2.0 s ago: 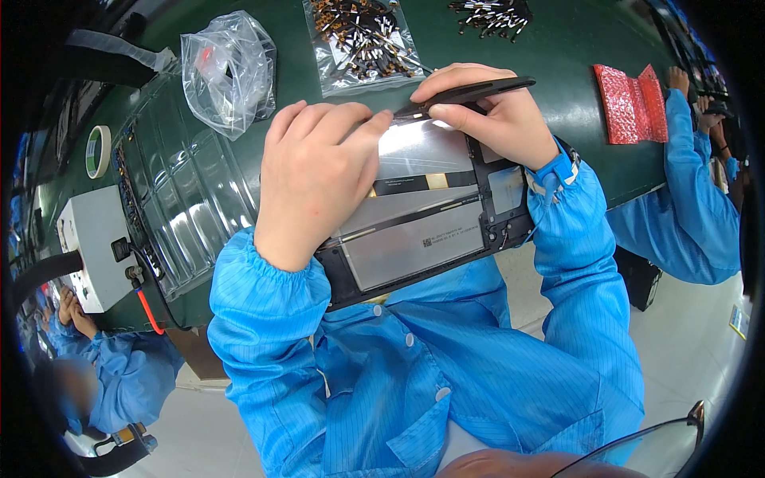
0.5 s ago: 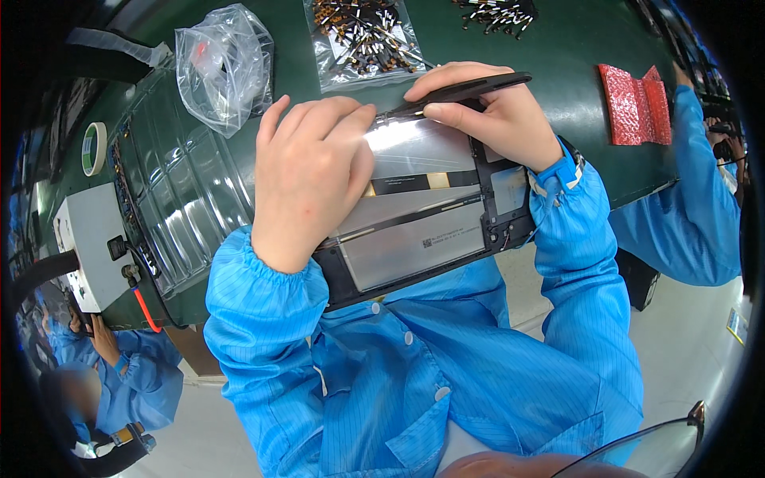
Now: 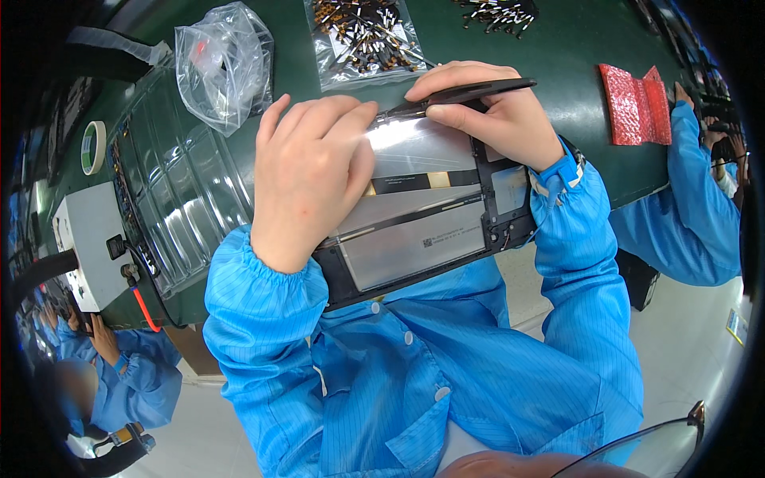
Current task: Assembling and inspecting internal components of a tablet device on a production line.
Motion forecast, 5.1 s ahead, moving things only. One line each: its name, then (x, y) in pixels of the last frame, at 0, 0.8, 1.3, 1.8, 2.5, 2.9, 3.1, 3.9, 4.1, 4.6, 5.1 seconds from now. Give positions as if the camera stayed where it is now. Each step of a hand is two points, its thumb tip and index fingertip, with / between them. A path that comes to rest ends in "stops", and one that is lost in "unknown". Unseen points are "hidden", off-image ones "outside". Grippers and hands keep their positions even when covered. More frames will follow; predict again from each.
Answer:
black tweezers: (464, 93) (470, 96) (553, 99) (555, 333) (417, 289) (413, 345) (397, 356) (438, 314) (434, 325) (458, 322) (465, 352)
black L-shaped flex cable: hidden hidden hidden hidden (357, 298) (371, 290) (367, 306) (390, 288) (381, 294) (416, 314) (373, 320)
left hand: (351, 133)/(370, 109) (349, 149)/(361, 119) (124, 132)/(124, 126) (110, 133)/(105, 130) (365, 343)/(369, 347) (359, 339)/(355, 338) (348, 347)/(351, 351) (225, 369)/(218, 364) (305, 327)/(273, 315) (363, 318)/(360, 324) (357, 346)/(339, 347)
right hand: (432, 112)/(414, 94) (446, 116)/(428, 100) (530, 108)/(520, 106) (515, 308)/(495, 312) (359, 308)/(342, 294) (381, 331)/(367, 318) (385, 342)/(367, 335) (392, 324)/(365, 314) (390, 334)/(365, 328) (417, 329)/(391, 324) (380, 346)/(367, 345)

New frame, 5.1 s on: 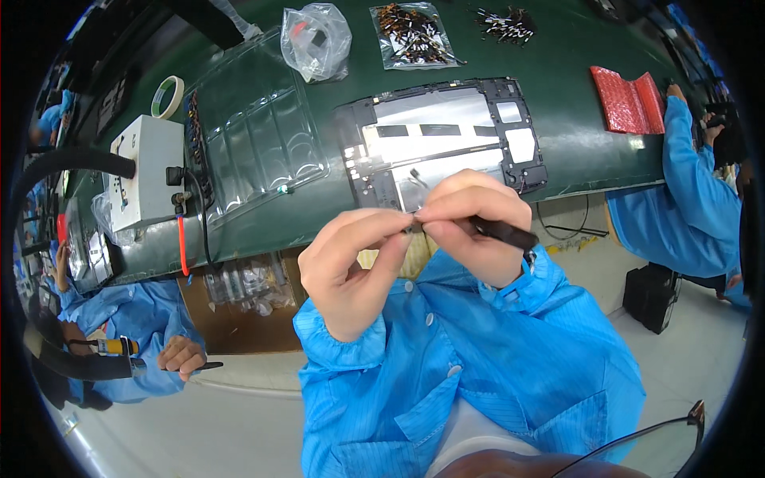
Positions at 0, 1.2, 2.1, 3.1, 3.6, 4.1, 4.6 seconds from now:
black tweezers: (496, 231) (527, 271) hidden (536, 96) (534, 87) (515, 100) (509, 106)
open-backed tablet assembly: (442, 143) (442, 143) (431, 164) (443, 155) stops
black L-shaped flex cable: (421, 197) (456, 236) (430, 112) (464, 101) stops
left hand: (403, 233)/(391, 217) (263, 210)/(261, 208) (395, 86)/(414, 49) (413, 109)/(441, 77) (398, 115)/(428, 98) (405, 118)/(425, 99) (422, 115)/(423, 112)
right hand: (422, 236)/(415, 215) (468, 242)/(476, 234) (456, 109)/(439, 92) (527, 98)/(516, 77) (513, 87)/(511, 73) (512, 108)/(506, 79) (511, 110)/(506, 82)

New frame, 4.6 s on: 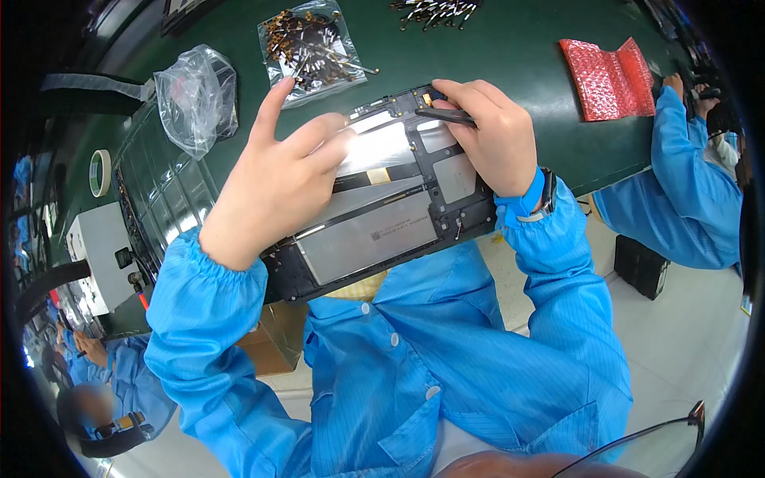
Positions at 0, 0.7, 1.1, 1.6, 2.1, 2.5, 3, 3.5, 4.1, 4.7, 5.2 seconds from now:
black tweezers: (446, 116) (444, 113) (498, 119) (377, 145) (387, 172) (500, 108) (422, 122) (379, 133) (491, 146) hidden hidden
open-backed tablet assembly: (373, 191) (378, 190) (368, 188) (352, 200) (356, 222) (382, 191) (388, 236) (352, 205) (355, 203) (309, 17) outside
left hand: (327, 159)/(329, 153) (343, 150)/(361, 138) (324, 167)/(337, 142) (342, 309)/(361, 284) (366, 294)/(393, 269) (445, 307)/(414, 251) (428, 292)/(472, 277) (378, 246)/(400, 239) (306, 301)/(262, 272) (234, 219)/(135, 202) (339, 159)/(347, 139)
right hand: (450, 120)/(439, 86) (450, 119)/(440, 84) (467, 98)/(455, 67) (394, 126)/(350, 114) (401, 160)/(360, 141) (440, 92)/(397, 41) (360, 102)/(334, 30) (397, 131)/(351, 108) (477, 149)/(471, 90) (530, 14)/(513, 20) outside

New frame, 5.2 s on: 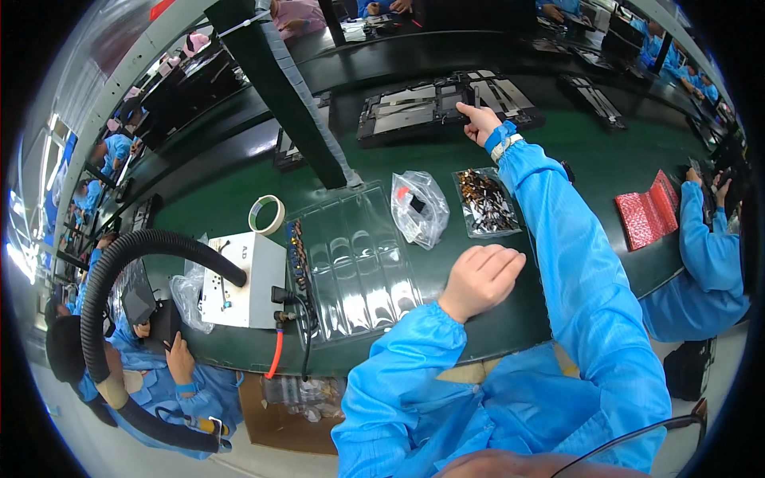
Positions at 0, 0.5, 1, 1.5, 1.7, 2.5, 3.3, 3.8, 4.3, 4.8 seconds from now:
black tweezers: hidden hidden hidden (577, 210) (576, 211) (592, 267) (575, 302) (483, 187) (447, 194) (443, 195)
open-backed tablet assembly: (416, 110) (393, 113) (356, 122) stops
open-backed tablet assembly: (502, 94) (502, 94) (502, 94) (464, 98) (460, 92) (517, 289) (504, 298) (497, 300) stops
left hand: (508, 271)/(521, 258) (507, 268)/(518, 255) (504, 217)/(497, 202) (460, 117)/(467, 123) (453, 92)/(447, 103) (446, 324)/(407, 296) (454, 360)/(444, 319) (447, 240)/(436, 216) (454, 248)/(438, 223) (450, 247)/(434, 222)
right hand: (454, 104)/(465, 112) (435, 118)/(445, 119) (611, 172)/(604, 165) (563, 197)/(558, 193) (564, 200)/(559, 195) (575, 278)/(567, 256) (567, 325)/(575, 284) (445, 191)/(442, 203) (431, 205)/(427, 194) (429, 206)/(425, 198)

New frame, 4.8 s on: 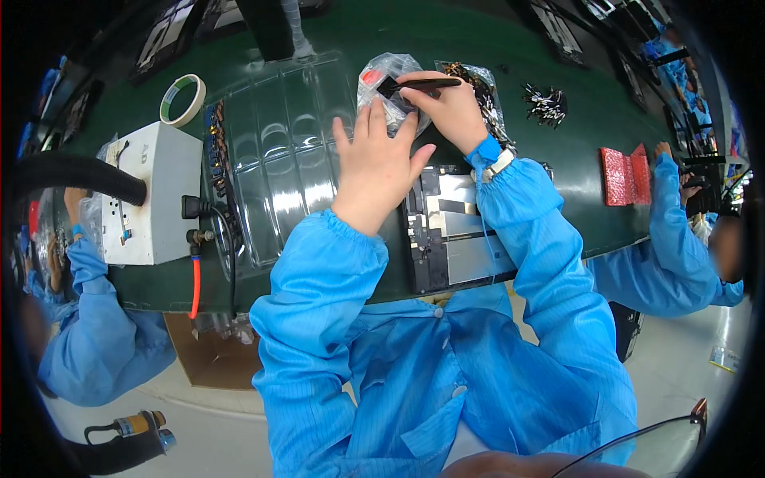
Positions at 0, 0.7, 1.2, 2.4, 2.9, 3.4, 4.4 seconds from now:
black tweezers: (427, 84) (442, 72) (597, 244) (510, 308) (240, 385) (206, 351) (585, 257)
crumpled clear bag with red label: (392, 90) (413, 95) stops
left hand: (426, 148)/(410, 114) (563, 378)/(518, 372) (460, 220)/(437, 231) (425, 232)/(460, 172) (210, 381)/(191, 352) (190, 381)/(178, 355) (426, 281)/(435, 232)
right hand: (405, 94)/(401, 83) (414, 77)/(411, 62) (565, 241)/(577, 218) (487, 306)/(488, 291) (244, 399)/(228, 393) (188, 363)/(186, 366) (550, 239)/(556, 229)

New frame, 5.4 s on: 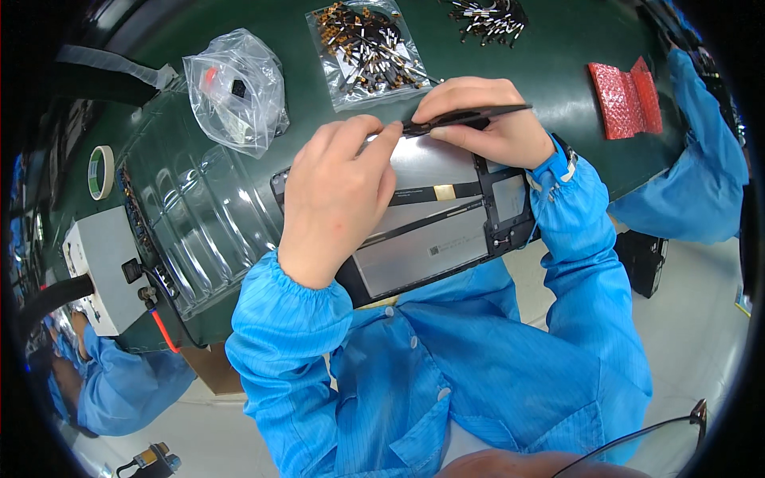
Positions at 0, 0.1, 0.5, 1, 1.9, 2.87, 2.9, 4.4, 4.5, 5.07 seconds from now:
black tweezers: (469, 116) (472, 111) (472, 116) (541, 81) (528, 87) (525, 91) (526, 93) (452, 322) (445, 329) (458, 316)
black L-shaped flex cable: hidden hidden hidden hidden hidden (140, 245) (139, 245) (395, 258) (386, 269) (386, 297)
left hand: (379, 162)/(393, 130) (377, 165)/(392, 133) (370, 161)/(388, 129) (279, 228)/(269, 203) (257, 258)/(235, 220) (128, 252)/(119, 247) (127, 258)/(117, 253) (384, 304)/(396, 301) (375, 314)/(389, 310) (209, 391)/(203, 389)
right hand: (439, 135)/(423, 122) (444, 132)/(428, 116) (445, 134)/(428, 119) (502, 89)/(497, 85) (486, 84)/(480, 80) (487, 92)/(477, 90) (486, 93)/(477, 91) (414, 310)/(403, 290) (409, 317)/(398, 300) (421, 320)/(404, 312)

